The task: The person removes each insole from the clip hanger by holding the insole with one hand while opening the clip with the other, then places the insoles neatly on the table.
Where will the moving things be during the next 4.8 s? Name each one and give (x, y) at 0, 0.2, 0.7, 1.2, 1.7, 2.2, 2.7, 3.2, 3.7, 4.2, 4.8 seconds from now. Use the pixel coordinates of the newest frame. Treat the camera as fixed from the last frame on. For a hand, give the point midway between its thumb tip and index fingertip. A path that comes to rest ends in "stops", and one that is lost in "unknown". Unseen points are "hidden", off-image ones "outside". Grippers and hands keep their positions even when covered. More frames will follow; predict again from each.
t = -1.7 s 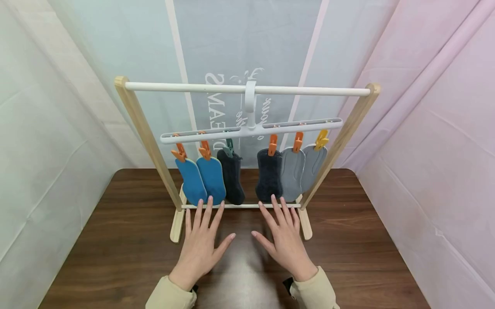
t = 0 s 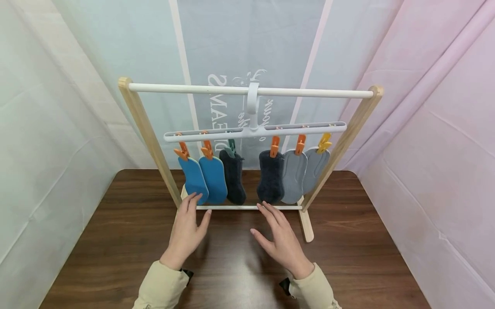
blue insole: (194, 180) (194, 180) (194, 180) (194, 180) (194, 179) (194, 181) (195, 183) (195, 185) (195, 187) (196, 189) (195, 191)
left hand: (208, 205) (204, 202) (191, 192) (189, 183) (189, 176) (191, 174) (188, 177) (188, 180) (189, 182) stops
right hand: (258, 220) (258, 221) (259, 222) (258, 223) (259, 225) (257, 224) (251, 223) (242, 223) (231, 217) (226, 213) (219, 206)

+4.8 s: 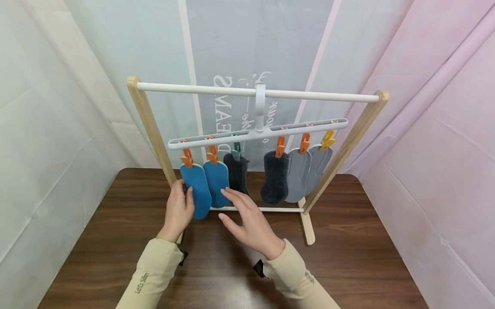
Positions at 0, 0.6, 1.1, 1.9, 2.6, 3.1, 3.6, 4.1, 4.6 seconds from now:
blue insole: (199, 191) (199, 191) (199, 191) (199, 193) (200, 195) (200, 198) (199, 198) (198, 198) (197, 204)
left hand: (191, 185) (192, 187) (193, 188) (194, 188) (194, 190) (194, 191) (195, 192) (194, 193) (192, 199)
right hand: (223, 205) (217, 192) (210, 180) (197, 169) (190, 165) (191, 158) (188, 156) stops

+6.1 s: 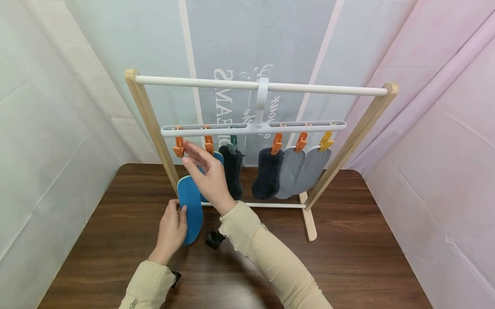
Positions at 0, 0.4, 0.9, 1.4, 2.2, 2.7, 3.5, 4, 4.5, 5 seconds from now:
blue insole: (191, 209) (190, 211) (194, 221) (198, 231) (205, 244) (209, 251) (211, 259) stops
left hand: (186, 207) (184, 208) (189, 214) (195, 223) (202, 232) (206, 237) (211, 245) (211, 247) (210, 242) (207, 226)
right hand: (187, 152) (187, 154) (204, 163) (216, 164) (221, 168) (224, 168) stops

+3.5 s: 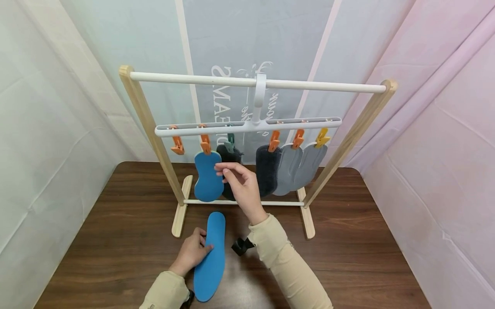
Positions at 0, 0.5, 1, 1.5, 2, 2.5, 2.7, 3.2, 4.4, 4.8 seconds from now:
left hand: (211, 243) (211, 245) (210, 240) (207, 224) (202, 202) (200, 189) (199, 185) (205, 176) (207, 180) (207, 182)
right hand: (223, 168) (223, 168) (224, 167) (224, 167) (224, 167) (223, 167) (224, 167) (224, 167) (219, 159) (214, 155)

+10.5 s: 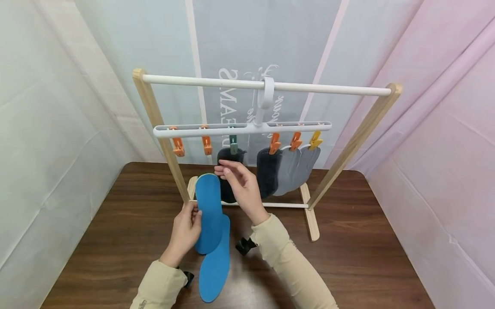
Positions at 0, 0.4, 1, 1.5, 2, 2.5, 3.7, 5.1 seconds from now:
blue insole: (209, 214) (213, 225) (215, 240) (216, 250) stops
left hand: (203, 212) (209, 218) (212, 228) (212, 234) (214, 238) (214, 239) (211, 239) (216, 214)
right hand: (224, 167) (226, 167) (230, 168) (232, 168) (235, 168) (235, 169) (239, 169) (241, 168)

